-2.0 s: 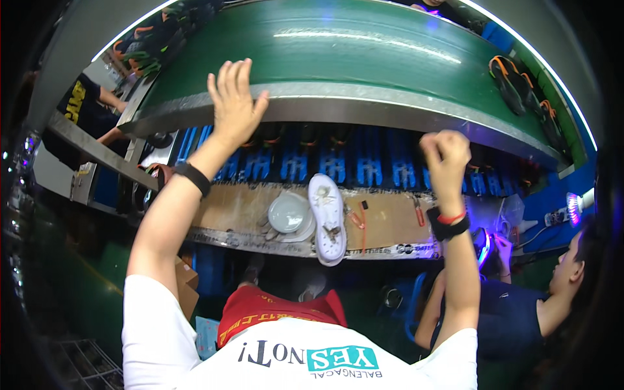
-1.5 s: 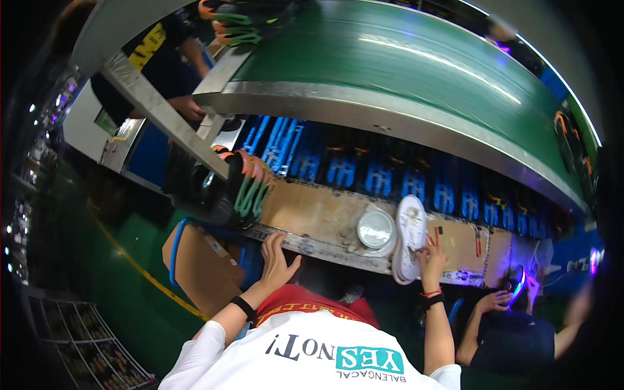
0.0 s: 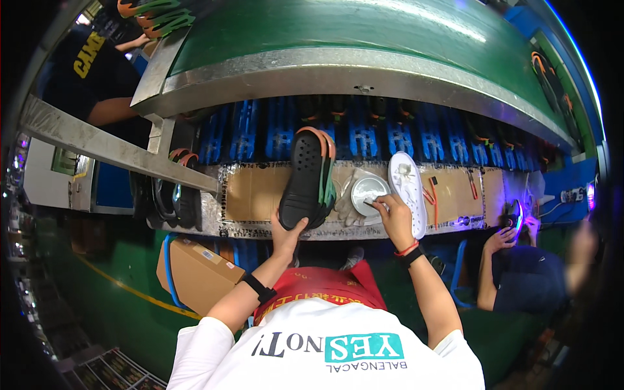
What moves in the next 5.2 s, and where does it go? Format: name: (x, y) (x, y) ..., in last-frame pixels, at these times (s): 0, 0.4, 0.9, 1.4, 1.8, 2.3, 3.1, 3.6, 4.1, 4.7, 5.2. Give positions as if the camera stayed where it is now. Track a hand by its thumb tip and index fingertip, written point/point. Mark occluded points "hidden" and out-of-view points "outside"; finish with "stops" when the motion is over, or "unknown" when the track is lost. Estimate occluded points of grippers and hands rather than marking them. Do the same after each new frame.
metal clip with white swab: (371, 202) (368, 201) (369, 202) (350, 221) (353, 217) (350, 215) (340, 239) (350, 204) (355, 205) (517, 249) (445, 228)
black sole with orange-green trim: (305, 178) (300, 185) (288, 181) (286, 186) (286, 198) (285, 245) (293, 252) (317, 174) (330, 175) (553, 148) hidden
left hand: (303, 218)/(288, 207) (284, 220)/(286, 198) (259, 200)/(299, 197) (324, 248)/(319, 218) (324, 261)/(325, 230) (331, 231)/(307, 173) (319, 205)/(300, 175) (331, 259)/(293, 168) (335, 259)/(303, 167) (531, 161)/(529, 143) (433, 198)/(422, 177)
right hand: (377, 205)/(380, 202) (372, 202)/(374, 201) (374, 201)/(377, 199) (368, 218)/(368, 212) (367, 216)/(368, 209) (365, 217)/(366, 210) (356, 230)/(353, 226) (370, 203)/(372, 196) (373, 206)/(377, 197) (526, 254)/(525, 248) (458, 230)/(457, 227)

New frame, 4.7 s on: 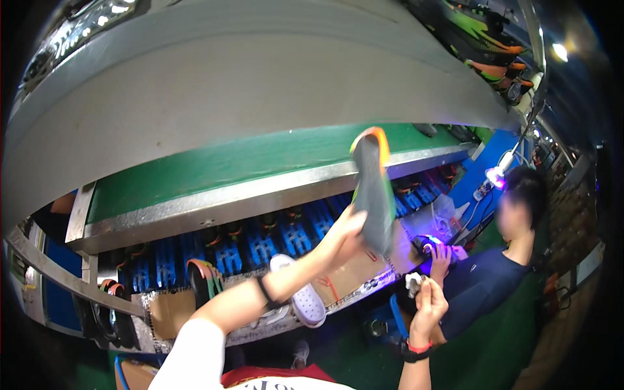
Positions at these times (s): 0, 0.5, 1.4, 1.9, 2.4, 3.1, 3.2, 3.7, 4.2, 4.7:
metal clip with white swab: (414, 284) (326, 304) (257, 308) (263, 304) (225, 336) (220, 330) (221, 330) (219, 340) (222, 313) (214, 313)
black sole with orange-green trim: (205, 288) (205, 288) (198, 301) (176, 310) (167, 316) (174, 360) (177, 362) (190, 365) (175, 292) (186, 300)
left hand: (364, 216)/(372, 195) (294, 286)/(275, 274) (188, 321)/(181, 306) (154, 329)/(191, 317) (215, 363)/(204, 333) (201, 342)/(179, 303) (195, 334)/(173, 304) (162, 325)/(182, 311) (208, 348)/(169, 293) (209, 359)/(174, 295)
right hand: (426, 283)/(422, 279) (337, 301)/(337, 299) (260, 305)/(262, 304) (268, 300)/(270, 297) (236, 331)/(236, 327) (233, 325)/(232, 321) (232, 326)/(232, 321) (229, 332)/(229, 329) (234, 312)/(233, 309) (229, 311)/(227, 306)

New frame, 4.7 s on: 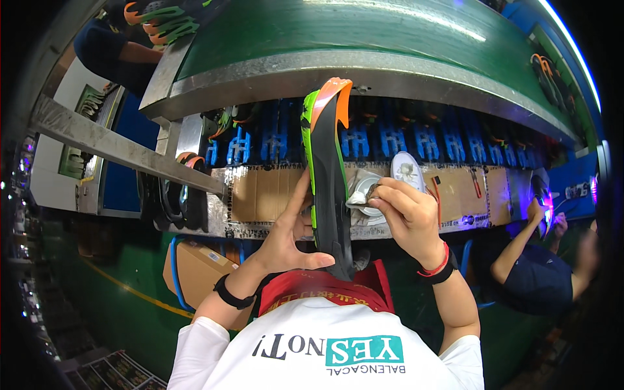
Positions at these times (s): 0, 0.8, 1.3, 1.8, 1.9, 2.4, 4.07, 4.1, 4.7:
metal clip with white swab: (358, 199) (510, 240) (431, 230) (370, 205) (371, 205) (371, 200) (347, 227) stops
black sole with orange-green trim: (329, 175) (536, 118) hidden hidden hidden hidden hidden hidden hidden
black sole with orange-green trim: (321, 166) (321, 166) (321, 166) (321, 166) (321, 179) (294, 182) (287, 257) (290, 256) (305, 263)
left hand: (334, 259)/(308, 166) (532, 120)/(528, 119) (384, 193)/(370, 176) (305, 200)/(300, 196) (301, 199)/(296, 192) (277, 217)/(307, 199) (330, 223)/(297, 181) (324, 219)/(292, 181) (290, 208)/(306, 187)
right hand: (377, 200)/(380, 193) (519, 240)/(514, 235) (443, 228)/(442, 224) (378, 205)/(380, 203) (377, 204)/(379, 202) (377, 200)/(380, 199) (366, 220)/(367, 215) stops

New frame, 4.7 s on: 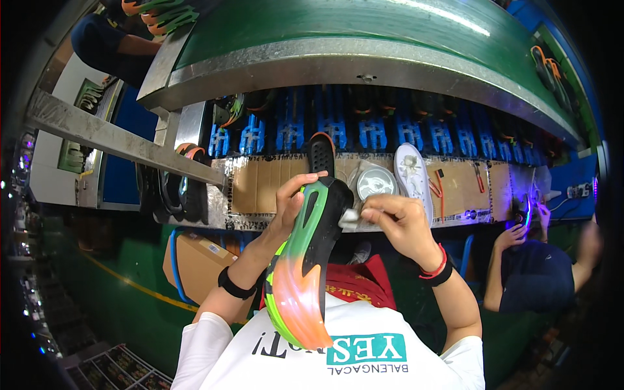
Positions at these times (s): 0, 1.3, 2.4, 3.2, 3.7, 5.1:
metal clip with white swab: (350, 218) (359, 190) (511, 240) (385, 209) (356, 209) (373, 194)
black sole with orange-green trim: (307, 258) (347, 173) hidden hidden hidden hidden
black sole with orange-green trim: hidden (186, 187) (186, 187) (186, 187) (168, 180) (289, 199)
left hand: (291, 200)/(308, 179) (338, 245)/(307, 159) (557, 85)/(542, 65) (194, 205)/(162, 201) (180, 188)/(171, 177) (263, 215)/(303, 189)
right hand: (369, 213)/(369, 209) (375, 192)/(377, 184) (520, 245)/(515, 241) (398, 207)/(396, 203) (370, 204)/(368, 202) (379, 194)/(381, 193)

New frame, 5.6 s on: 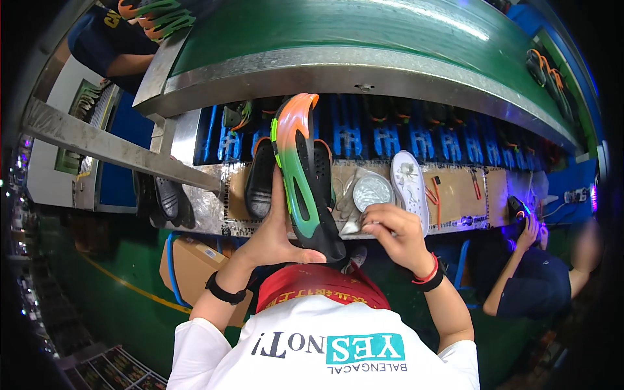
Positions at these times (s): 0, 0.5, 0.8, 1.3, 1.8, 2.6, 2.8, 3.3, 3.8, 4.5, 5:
metal clip with white swab: (352, 228) (344, 220) (341, 217) (350, 229) (362, 221) (344, 242) (342, 242) (343, 248) (460, 225) (448, 238) (381, 226)
black sole with orange-green trim: (305, 180) (312, 182) (311, 183) (292, 176) (297, 209) (304, 275) (301, 277) (311, 265) (397, 178) hidden hidden
left hand: (322, 258)/(278, 162) (325, 264)/(282, 165) (323, 263)/(279, 165) (325, 264)/(279, 164) (328, 267)/(341, 235) (266, 249)/(311, 226) (266, 253)/(307, 227) (288, 238)/(316, 217) (405, 250)/(398, 181) (351, 184)/(331, 163) (183, 205)/(175, 222)
right hand: (369, 226)/(370, 220) (360, 221)/(363, 212) (360, 221)/(362, 211) (371, 231)/(370, 222) (380, 220)/(381, 212) (363, 237)/(363, 232) (363, 236)/(363, 231) (363, 242)/(363, 234) (472, 231)/(470, 224) (460, 242)/(459, 238) (391, 221)/(391, 219)

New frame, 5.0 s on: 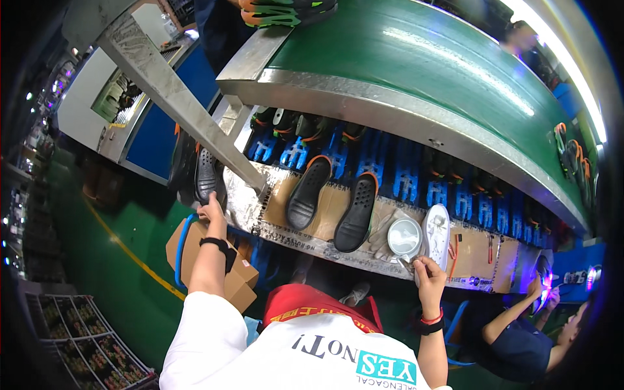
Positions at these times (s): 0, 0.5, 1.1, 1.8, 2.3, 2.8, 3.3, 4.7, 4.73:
metal clip with white swab: (407, 265) (391, 259) (390, 257) (396, 260) (389, 256) (385, 259) stops
black sole with orange-green trim: (308, 193) (308, 193) (308, 193) (308, 193) (308, 193) (308, 193) (312, 194) (278, 183) (277, 182)
black sole with orange-green trim: (208, 175) (219, 182) (264, 209) (282, 190) (282, 190) (283, 191) (278, 186) hidden hidden
left hand: (214, 192)/(200, 206) (215, 206)/(218, 204) (260, 244)/(256, 233) (270, 218)/(265, 217) (270, 210)/(257, 209) (268, 202)/(262, 203) (293, 199)/(288, 191) (267, 190)/(259, 180) (268, 191)/(261, 182)
right hand: (417, 263)/(416, 261) (401, 258)/(402, 256) (401, 256)/(402, 254) (404, 257)/(405, 257) (398, 252)/(399, 251) (394, 256)/(395, 256) stops

